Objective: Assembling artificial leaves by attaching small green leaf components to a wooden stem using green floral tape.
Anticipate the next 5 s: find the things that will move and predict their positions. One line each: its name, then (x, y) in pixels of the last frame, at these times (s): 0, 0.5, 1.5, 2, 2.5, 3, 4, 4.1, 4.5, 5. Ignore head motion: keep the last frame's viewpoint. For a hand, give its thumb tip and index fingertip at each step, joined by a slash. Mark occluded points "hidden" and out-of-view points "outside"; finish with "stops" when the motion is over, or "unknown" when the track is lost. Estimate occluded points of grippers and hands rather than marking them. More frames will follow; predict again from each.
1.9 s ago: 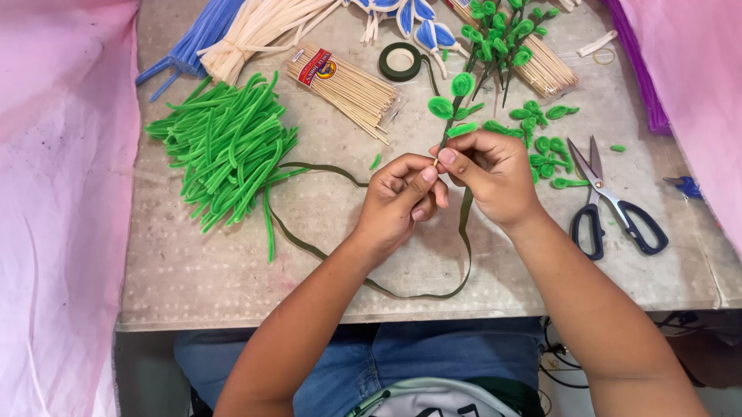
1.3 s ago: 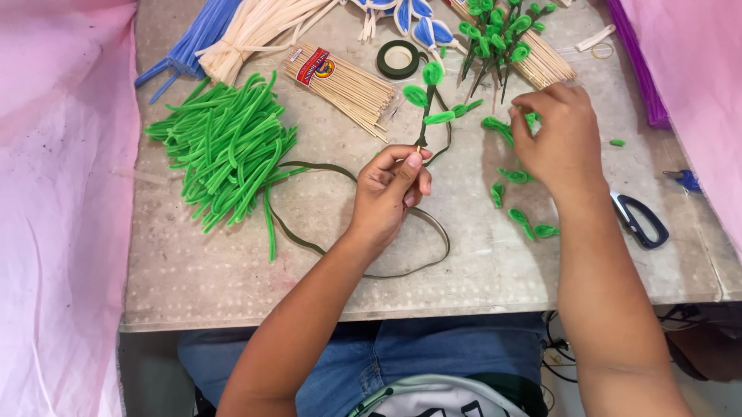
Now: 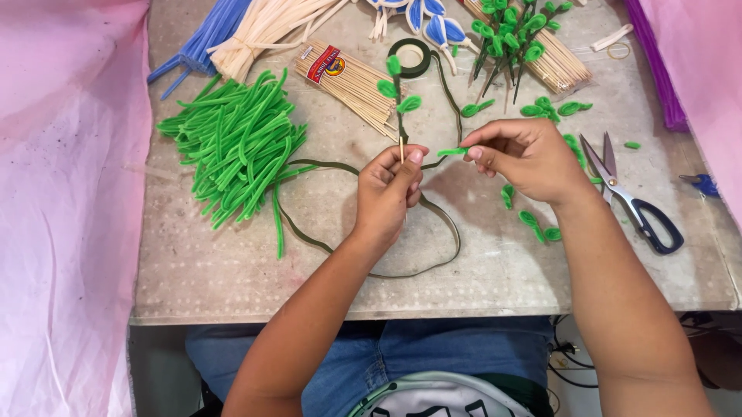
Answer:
wooden stem with green leaves: (401, 130) (422, 138) (426, 139) (434, 143) (424, 139) (443, 139) (451, 138) (440, 136) (434, 134) (440, 136)
green pipe-cleaner leaf: (456, 152) (449, 160) (455, 157) (453, 159) (451, 154) (450, 132) (453, 135) (453, 135) (453, 136) (458, 145)
left hand: (418, 153)/(424, 151) (437, 167)/(436, 168) (441, 172)/(439, 169) (451, 176)/(447, 174) (441, 171)/(440, 171) (434, 165)/(455, 175) (443, 166)/(460, 182) (434, 162)/(453, 176) stops
right hand: (472, 153)/(467, 144) (458, 162)/(458, 151) (457, 156)/(459, 130) (457, 164)/(465, 155) (460, 153)/(459, 144) (462, 126)/(462, 126) (468, 128)/(466, 120) (469, 129)/(463, 125) (464, 134)/(466, 136) (452, 143)/(468, 151)

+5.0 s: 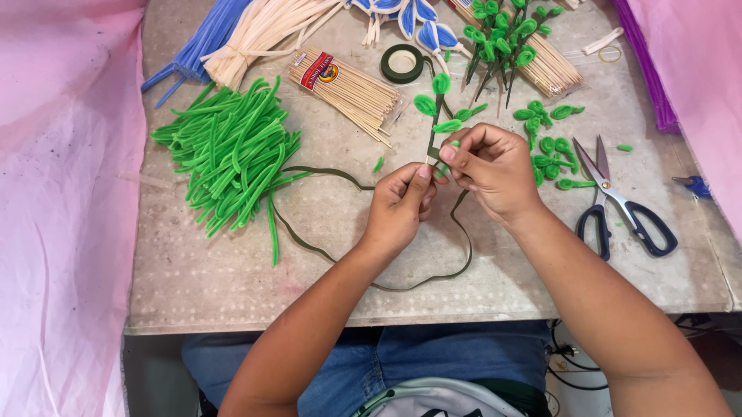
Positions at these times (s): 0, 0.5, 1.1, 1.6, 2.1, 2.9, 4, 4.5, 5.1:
wooden stem with green leaves: (431, 141) (428, 140) (420, 140) (434, 140) (436, 140) (442, 146) (440, 159) (441, 157) (433, 152)
green pipe-cleaner leaf: (449, 151) (432, 148) (423, 146) (427, 144) (427, 147) (428, 151) (430, 154) (428, 156) (417, 147)
left hand: (427, 167)/(445, 179) (419, 167)/(435, 182) (415, 162)/(435, 178) (422, 164)/(439, 190) (422, 163)/(431, 198) (425, 166)/(441, 194) (430, 167)/(446, 174) (438, 178)/(436, 180) (422, 165)/(432, 173)
right hand: (443, 148)/(460, 155) (437, 154)/(441, 140) (430, 156)/(431, 151) (433, 150)/(432, 149) (429, 154)/(432, 150) (444, 158)/(438, 149) (447, 155)/(440, 156) (446, 159)/(438, 152) (439, 159)/(432, 156)

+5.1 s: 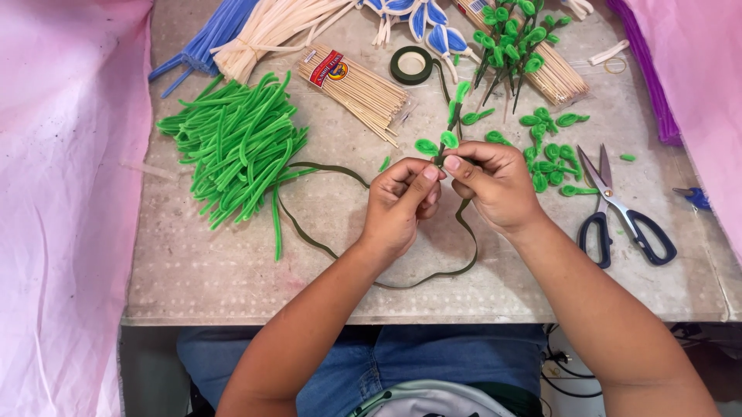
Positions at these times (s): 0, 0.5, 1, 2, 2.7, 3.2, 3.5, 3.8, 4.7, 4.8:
wooden stem with green leaves: (443, 153) (444, 152) (450, 152) (451, 147) (452, 149) (455, 143) (455, 144) (455, 144) (462, 154) (464, 150)
green pipe-cleaner leaf: (427, 147) (432, 149) (446, 145) (445, 153) (441, 139) (455, 148) (444, 142) (444, 141) (466, 125) (465, 155)
left hand: (432, 165)/(441, 173) (429, 170)/(441, 180) (445, 181)/(448, 178) (438, 166)/(445, 170) (441, 174)/(447, 176) (439, 167)/(441, 160) (440, 168)/(443, 164) (443, 173)/(441, 166) (444, 174)/(451, 181) (449, 180)/(452, 178)
right hand: (448, 159)/(440, 157) (446, 159)/(435, 160) (448, 164)/(441, 161) (445, 158)/(443, 160) (449, 162)/(443, 168) (444, 154)/(447, 151) (443, 156)/(444, 159) (442, 156)/(444, 161) (452, 169)/(442, 171) (450, 172)/(448, 173)

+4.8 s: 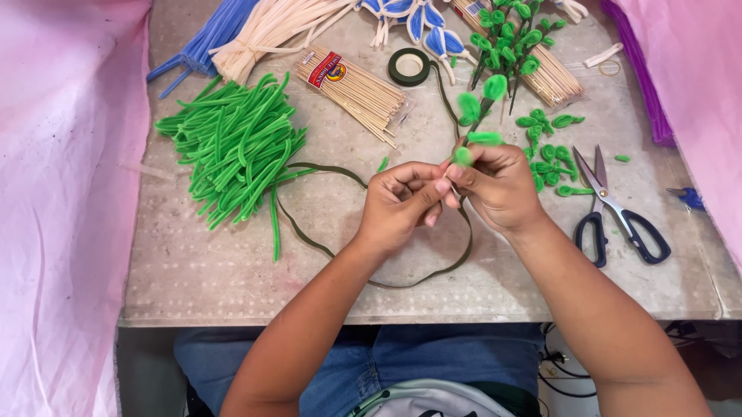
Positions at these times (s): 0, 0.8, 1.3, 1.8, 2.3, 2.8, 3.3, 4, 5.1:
wooden stem with green leaves: (461, 151) (461, 147) (454, 141) (464, 143) (457, 141) (457, 148) (447, 164) (433, 135) (420, 117)
dark green floral tape strip: (387, 286) (386, 278) (387, 274) (389, 273) (391, 268) (339, 258) (385, 272) (377, 265) (372, 262)
green pipe-cleaner leaf: (463, 155) (456, 135) (449, 139) (466, 115) (472, 143) (452, 165) (426, 159) (419, 121) (408, 104)
green pipe-cleaner leaf: (478, 116) (478, 116) (478, 116) (478, 116) (478, 116) (478, 116) (478, 116) (478, 116) (470, 134)
left hand: (447, 180)/(449, 178) (449, 177)/(456, 182) (436, 168)/(446, 176) (444, 175)/(453, 180) (440, 171)/(453, 178) (478, 159)/(458, 139) (440, 159)/(444, 153) (439, 174)/(434, 168) (422, 156)/(420, 147)
right hand: (448, 172)/(446, 173) (450, 163)/(457, 170) (442, 160)/(442, 175) (447, 164)/(458, 171) (439, 159)/(438, 161) (435, 171)/(456, 189) (435, 183)/(451, 192) (434, 165)/(441, 135) (473, 141)/(476, 135)

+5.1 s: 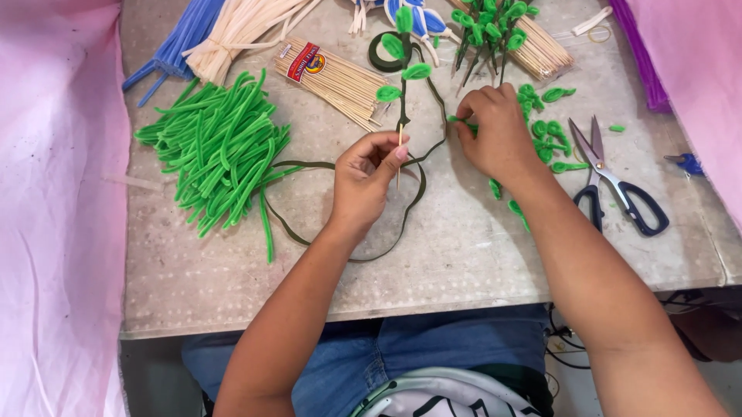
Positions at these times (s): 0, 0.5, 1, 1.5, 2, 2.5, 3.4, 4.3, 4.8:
wooden stem with green leaves: (402, 107) (407, 118) (425, 124) (423, 119) (430, 119) (442, 118) (413, 113) (409, 124) (408, 128)
dark green floral tape strip: (365, 259) (368, 260) (374, 258) (372, 259) (374, 256) (319, 252) (387, 232) (394, 227) (322, 252)
green pipe-cleaner leaf: (388, 94) (390, 110) (411, 118) (413, 110) (447, 118) (428, 110) (400, 100) (405, 103) (402, 108)
green pipe-cleaner leaf: (457, 119) (452, 103) (442, 110) (435, 152) hidden hidden (437, 154) (444, 141) (431, 139)
left hand: (407, 147)/(405, 138) (418, 157)/(419, 149) (432, 165)/(433, 157) (426, 164)/(431, 156) (421, 162)/(435, 156) (435, 166)/(438, 156) (406, 149)/(410, 143) (419, 157)/(421, 151) (421, 152)/(421, 156)
right hand: (461, 126)/(464, 119) (451, 103)/(454, 92) (445, 113)/(446, 106) (439, 147)/(431, 126) (429, 144)/(435, 141) (432, 146)/(442, 152) (451, 145)/(445, 133) (450, 142)/(451, 125) (431, 143)/(437, 136)

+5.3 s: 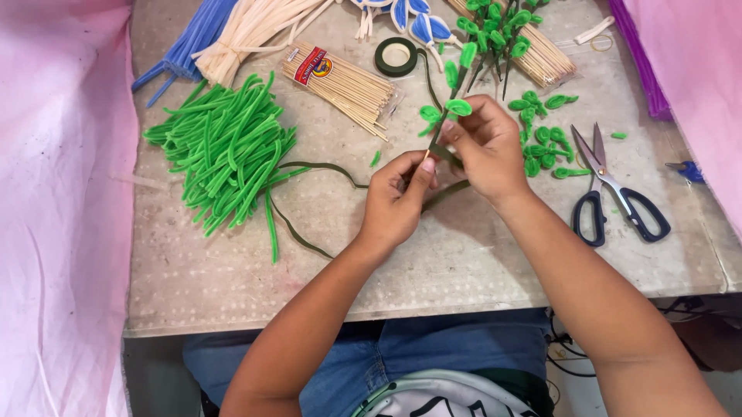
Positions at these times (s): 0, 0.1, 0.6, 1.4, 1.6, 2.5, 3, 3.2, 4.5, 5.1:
wooden stem with green leaves: (439, 127) (438, 127) (439, 127) (427, 123) (425, 122) stops
dark green floral tape strip: (329, 257) (328, 255) (342, 246) (340, 245) stops
green pipe-cleaner leaf: (430, 114) (426, 116) (427, 115) (414, 114) (412, 114) (403, 116) (405, 115) stops
green pipe-cleaner leaf: (431, 129) (430, 134) (444, 136) (432, 136) (428, 135) (421, 140) (427, 141) (430, 143) (424, 143) (423, 141)
left hand: (430, 158)/(444, 159) (420, 155)/(438, 158) (418, 157)/(425, 160) (422, 157)/(424, 138) (418, 155)/(421, 136) (406, 152)/(425, 154) (408, 152)/(427, 167) (412, 156)/(431, 171) (409, 154)/(427, 166) (410, 152)/(428, 163)
right hand: (445, 122)/(449, 114) (441, 128)/(445, 125) (445, 134)/(442, 134) (435, 133)/(433, 131) (434, 136)/(432, 137) (423, 151)/(426, 147) (420, 151)/(419, 149) (423, 150)/(424, 151) stops

